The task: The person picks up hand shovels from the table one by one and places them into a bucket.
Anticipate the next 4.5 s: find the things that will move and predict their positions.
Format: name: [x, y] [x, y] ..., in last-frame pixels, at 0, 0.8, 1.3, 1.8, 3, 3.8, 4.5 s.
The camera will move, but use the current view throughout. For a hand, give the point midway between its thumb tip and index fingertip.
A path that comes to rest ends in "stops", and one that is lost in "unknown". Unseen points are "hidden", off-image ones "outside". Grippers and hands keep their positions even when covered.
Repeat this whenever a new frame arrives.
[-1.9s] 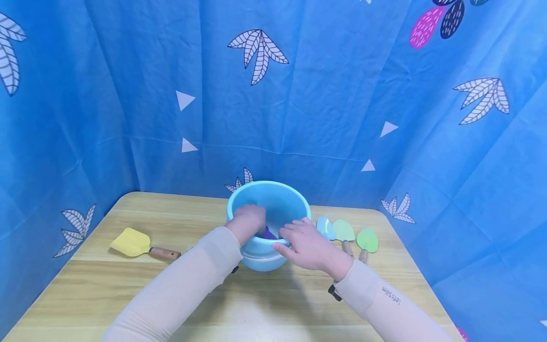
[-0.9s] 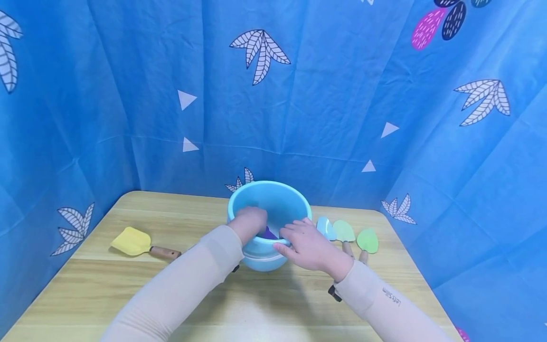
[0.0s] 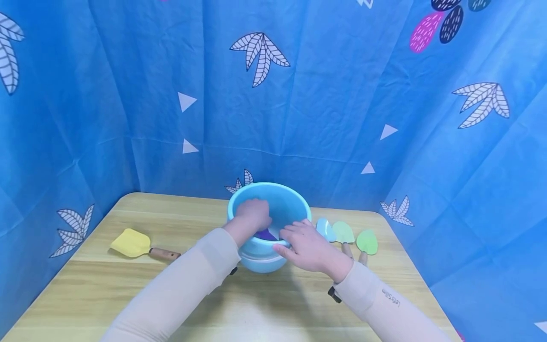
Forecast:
left hand: [264, 221] [262, 211] [256, 205] [238, 197] [199, 211] [177, 236] [163, 255]

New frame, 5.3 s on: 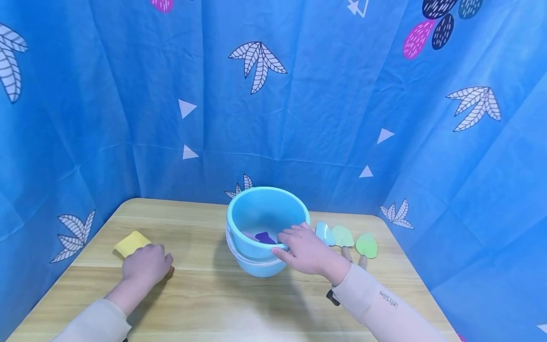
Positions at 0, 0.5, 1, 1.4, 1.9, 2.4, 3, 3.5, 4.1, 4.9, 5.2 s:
yellow hand shovel with wooden handle: [136, 244] [136, 244] [136, 242] [136, 242] [144, 240] [154, 241] [155, 242] [155, 243] [156, 241] [162, 232] [164, 227]
left hand: [159, 260] [156, 260] [151, 261] [152, 261] [151, 267] [146, 267] [142, 266] [139, 264] [136, 259] [141, 251] [144, 246]

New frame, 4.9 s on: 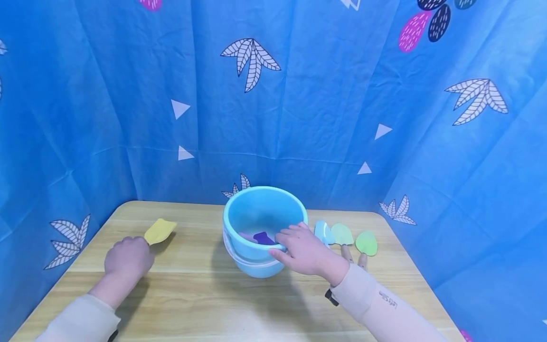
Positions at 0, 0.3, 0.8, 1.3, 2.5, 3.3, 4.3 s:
yellow hand shovel with wooden handle: [157, 235] [159, 230] [166, 222] [178, 218] [200, 201] [224, 197] [249, 201]
left hand: [137, 255] [139, 250] [147, 241] [158, 238] [178, 222] [200, 216] [227, 214]

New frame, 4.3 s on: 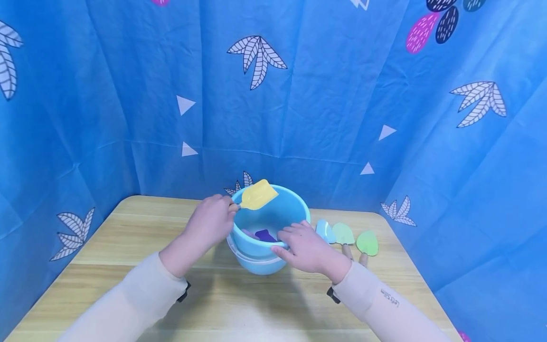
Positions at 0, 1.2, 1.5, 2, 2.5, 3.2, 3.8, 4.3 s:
yellow hand shovel with wooden handle: [253, 199] [267, 211] [269, 211] [271, 216] [273, 222] [270, 227] [270, 230] [269, 233]
left hand: [231, 210] [247, 219] [250, 218] [253, 221] [257, 225] [257, 227] stops

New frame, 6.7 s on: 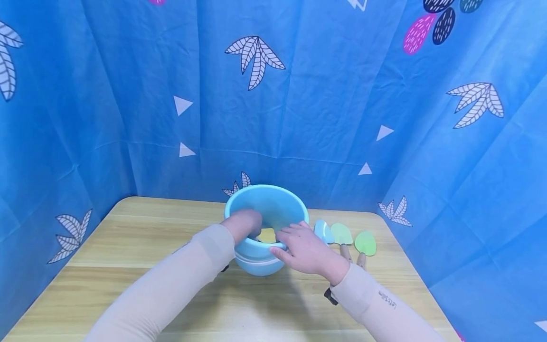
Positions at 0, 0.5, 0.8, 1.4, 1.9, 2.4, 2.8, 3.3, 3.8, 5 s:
left hand: [253, 234] [256, 227] [259, 221] [255, 214] [252, 217] [248, 227] [252, 236] stops
right hand: [273, 251] [272, 251] [272, 252] [272, 251] [272, 251] [271, 251] [271, 251] [271, 251] [271, 252] [281, 241]

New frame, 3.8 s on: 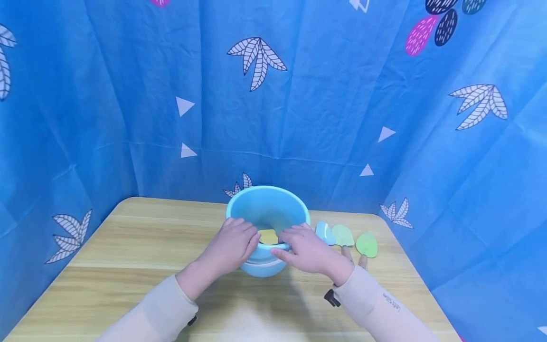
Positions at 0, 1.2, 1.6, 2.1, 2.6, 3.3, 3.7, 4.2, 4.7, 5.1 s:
right hand: [273, 253] [283, 242] [294, 235] [311, 225] [317, 226] [320, 229] [323, 235] [324, 241] [325, 247] [325, 250]

